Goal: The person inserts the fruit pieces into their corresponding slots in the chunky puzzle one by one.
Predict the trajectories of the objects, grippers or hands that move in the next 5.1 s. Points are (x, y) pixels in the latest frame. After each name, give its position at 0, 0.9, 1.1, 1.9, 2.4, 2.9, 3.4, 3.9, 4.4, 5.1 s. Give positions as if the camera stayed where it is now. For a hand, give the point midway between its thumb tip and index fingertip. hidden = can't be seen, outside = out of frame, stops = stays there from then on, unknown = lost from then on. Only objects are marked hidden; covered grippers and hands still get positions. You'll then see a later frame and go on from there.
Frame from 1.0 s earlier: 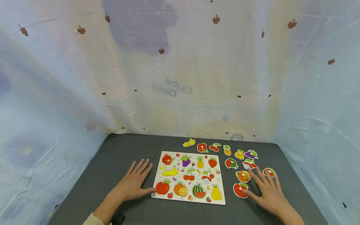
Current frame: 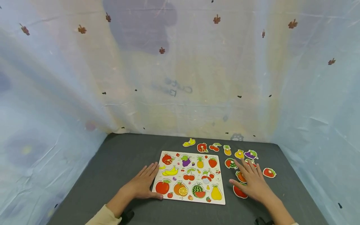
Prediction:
red pomegranate puzzle piece: (202, 148) (202, 148) (202, 148) (202, 148) (202, 148) (202, 147) (202, 148) (202, 148) (200, 147) (190, 149)
right hand: (230, 171) (215, 159) (213, 156) (204, 149) (200, 148) (200, 148) (200, 148) (200, 148) (198, 148) (189, 151)

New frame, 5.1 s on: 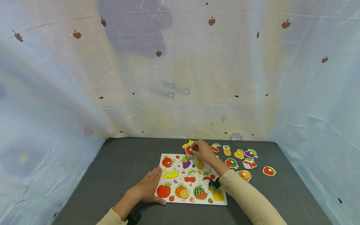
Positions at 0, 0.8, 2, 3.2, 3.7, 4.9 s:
red pomegranate puzzle piece: (190, 151) (179, 155) (168, 160) stops
right hand: (188, 152) (177, 156) (167, 160) (165, 162) (165, 163) (187, 157)

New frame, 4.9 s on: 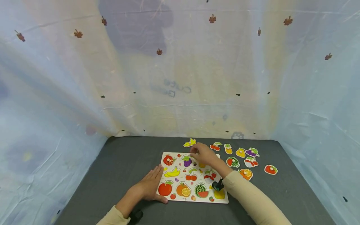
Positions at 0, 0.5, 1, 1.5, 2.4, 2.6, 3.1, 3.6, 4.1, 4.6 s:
purple grapes puzzle piece: (252, 152) (252, 152) (252, 152) (252, 152) (252, 152) (252, 152) (250, 153) (250, 152) (250, 152) (243, 148)
right hand: (188, 156) (203, 154) (217, 154) (231, 153) (249, 149) (251, 149) (253, 152) (253, 154) (253, 153) (245, 150)

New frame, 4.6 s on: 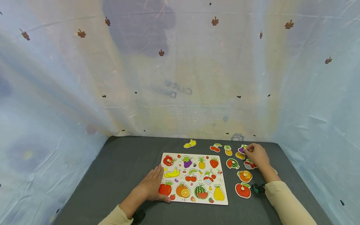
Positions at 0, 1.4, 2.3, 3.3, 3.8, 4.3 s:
purple grapes puzzle piece: (243, 149) (218, 151) (203, 155) (192, 158) (188, 161) (187, 162)
right hand: (245, 151) (218, 152) (203, 156) (191, 158) (187, 161) (186, 162)

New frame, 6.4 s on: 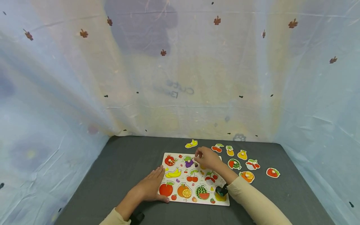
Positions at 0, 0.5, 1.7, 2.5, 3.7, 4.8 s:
right hand: (193, 160) (203, 157) (226, 150) (229, 150) (228, 152) (224, 150)

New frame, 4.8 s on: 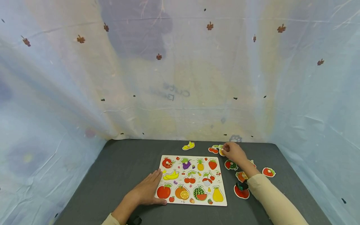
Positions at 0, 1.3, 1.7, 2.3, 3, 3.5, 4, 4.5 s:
yellow pineapple puzzle piece: (222, 151) (208, 154) (204, 158) (200, 163) stops
right hand: (220, 151) (207, 156) (202, 160) (198, 164) stops

